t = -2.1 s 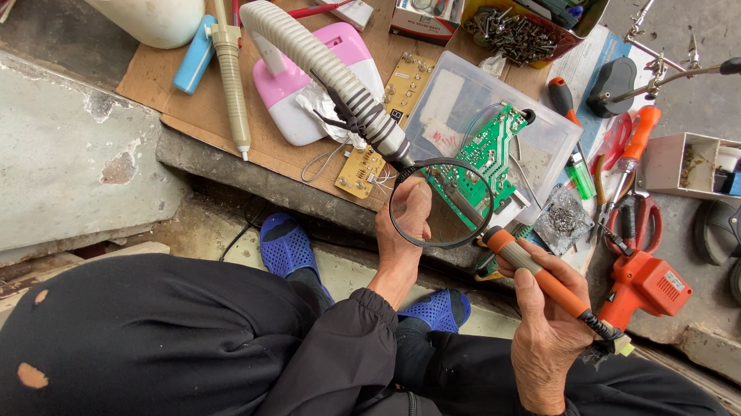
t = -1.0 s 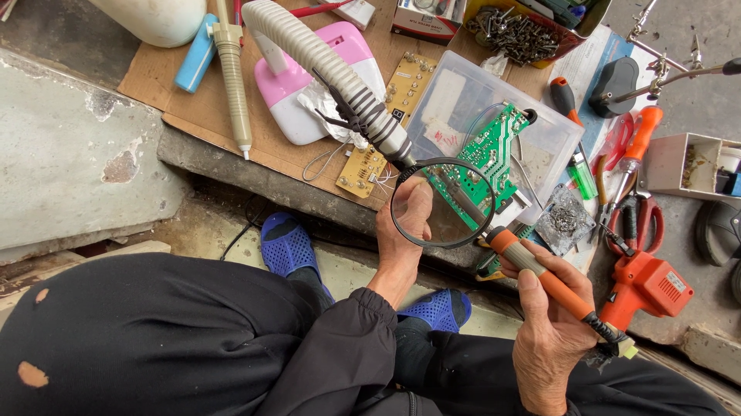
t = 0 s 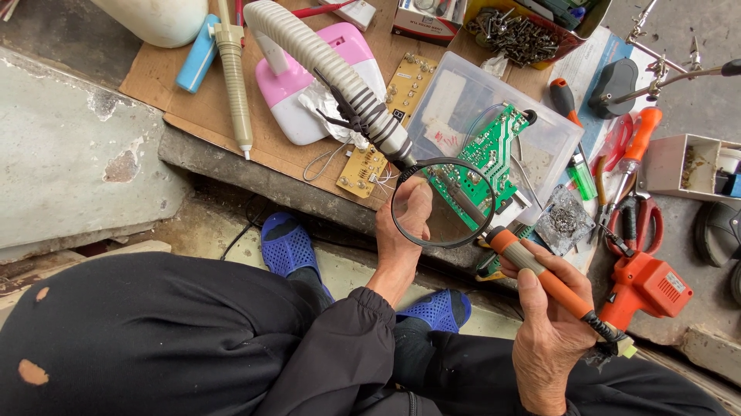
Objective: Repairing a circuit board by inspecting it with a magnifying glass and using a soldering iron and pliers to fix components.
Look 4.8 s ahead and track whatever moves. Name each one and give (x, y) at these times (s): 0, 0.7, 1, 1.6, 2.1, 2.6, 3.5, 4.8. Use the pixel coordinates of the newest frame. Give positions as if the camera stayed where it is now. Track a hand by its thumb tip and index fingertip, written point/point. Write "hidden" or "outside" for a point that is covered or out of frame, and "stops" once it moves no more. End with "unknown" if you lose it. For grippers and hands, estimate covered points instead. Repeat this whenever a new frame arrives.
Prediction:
orange-handled soldering iron: (521, 258) (518, 256) (518, 256) (518, 256) (519, 256) (520, 255) (528, 258) outside
left hand: (425, 191)/(434, 192) (426, 191)/(433, 192) (425, 192)/(432, 193) (424, 192)/(432, 194) (424, 191)/(432, 193) (425, 191)/(433, 193) (425, 191)/(432, 194) (449, 191)/(435, 188)
right hand: (523, 277)/(543, 257) (522, 276)/(541, 256) (520, 276)/(541, 256) (520, 275)/(541, 254) (521, 276)/(542, 254) (522, 276)/(542, 254) (528, 279)/(549, 258) (739, 205)/outside

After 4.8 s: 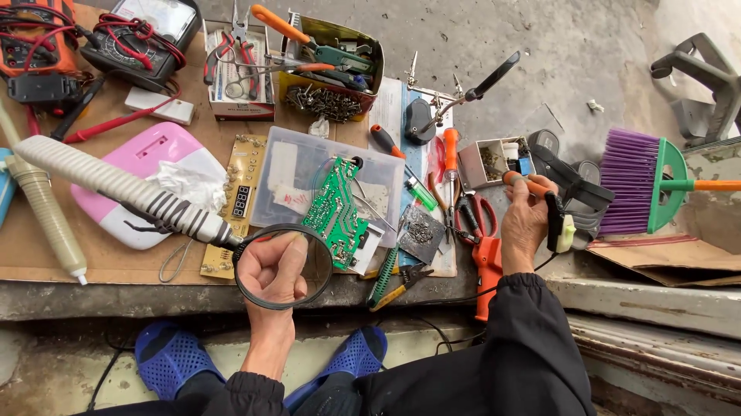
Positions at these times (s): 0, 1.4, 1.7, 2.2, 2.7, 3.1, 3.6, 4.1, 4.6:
orange-handled soldering iron: (527, 185) (476, 257) (475, 257) (474, 258) (480, 255) (478, 255) stops
right hand: (521, 177)/(533, 175) (479, 264)/(489, 252) (476, 264)/(488, 251) (475, 263)/(483, 251) (480, 261)/(491, 250) (479, 261)/(490, 250) (478, 259)/(488, 246) (475, 258)/(484, 246) (475, 250)/(482, 242)

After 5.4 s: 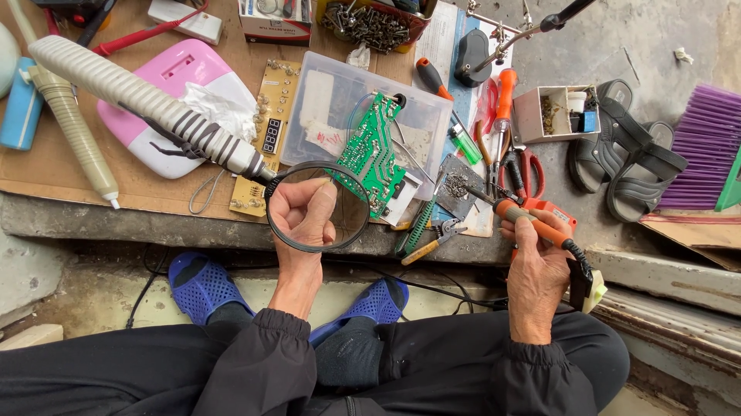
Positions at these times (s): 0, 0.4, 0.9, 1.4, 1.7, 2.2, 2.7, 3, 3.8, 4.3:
orange-handled soldering iron: (520, 216) (517, 216) (523, 217) (535, 219) (529, 218) (528, 217) (530, 218) (529, 219) (527, 218) (518, 220)
right hand: (523, 212)/(529, 203) (520, 214)/(527, 204) (526, 212)/(537, 209) (553, 213)/(554, 220) (547, 212)/(545, 221) (546, 213)/(548, 222) (547, 214)/(545, 220) (548, 216)/(546, 221) (541, 219)/(546, 219) (521, 223)/(533, 216)

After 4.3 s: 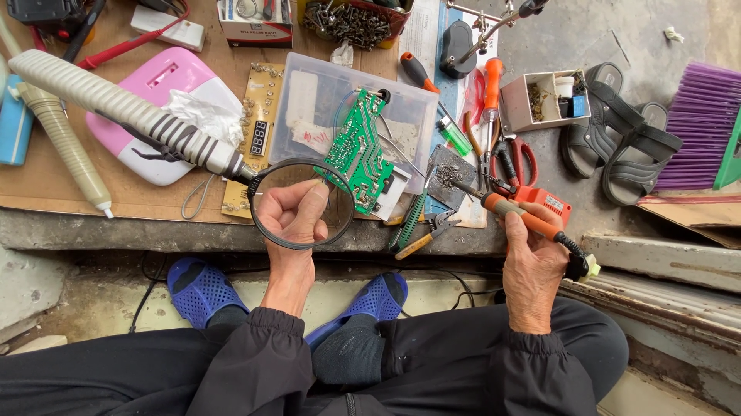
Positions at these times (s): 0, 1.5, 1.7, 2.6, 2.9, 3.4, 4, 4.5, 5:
orange-handled soldering iron: (507, 209) (538, 215) (536, 216) (432, 209) (420, 211) (411, 209) stops
left hand: (324, 187)/(312, 187) (319, 188)/(313, 187) (321, 190)/(313, 189) (304, 195)/(309, 194) (301, 193)/(309, 195) stops
right hand: (510, 212)/(522, 205) (560, 228)/(558, 214) (556, 228)/(557, 218) (444, 220)/(459, 202) (430, 225)/(446, 204) (420, 227)/(437, 205) stops

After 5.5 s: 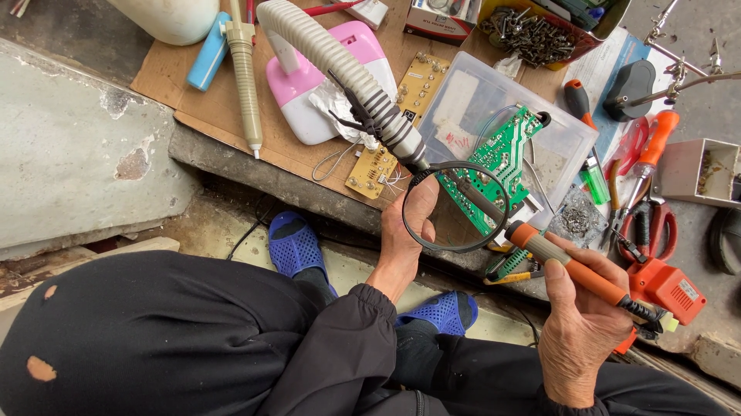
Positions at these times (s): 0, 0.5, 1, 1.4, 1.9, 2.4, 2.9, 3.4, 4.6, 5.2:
orange-handled soldering iron: (545, 248) (547, 249) (545, 248) (546, 250) (560, 250) (560, 250) (560, 249) (560, 249) (645, 281) (676, 290)
left hand: (428, 193)/(432, 204) (429, 191)/(433, 201) (428, 193)/(432, 201) (428, 194)/(432, 201) (428, 191)/(432, 203) (430, 190)/(432, 202) (430, 191)/(433, 201) (430, 190)/(433, 201) (434, 199)/(436, 195) (448, 201)/(432, 186)
right hand: (548, 270)/(575, 256) (550, 272)/(578, 258) (550, 269)/(577, 255) (549, 271)/(578, 258) (563, 268)/(594, 255) (565, 269)/(594, 253) (565, 269)/(593, 254) (566, 268)/(594, 255) (653, 300)/(676, 296) (684, 283)/(704, 286)

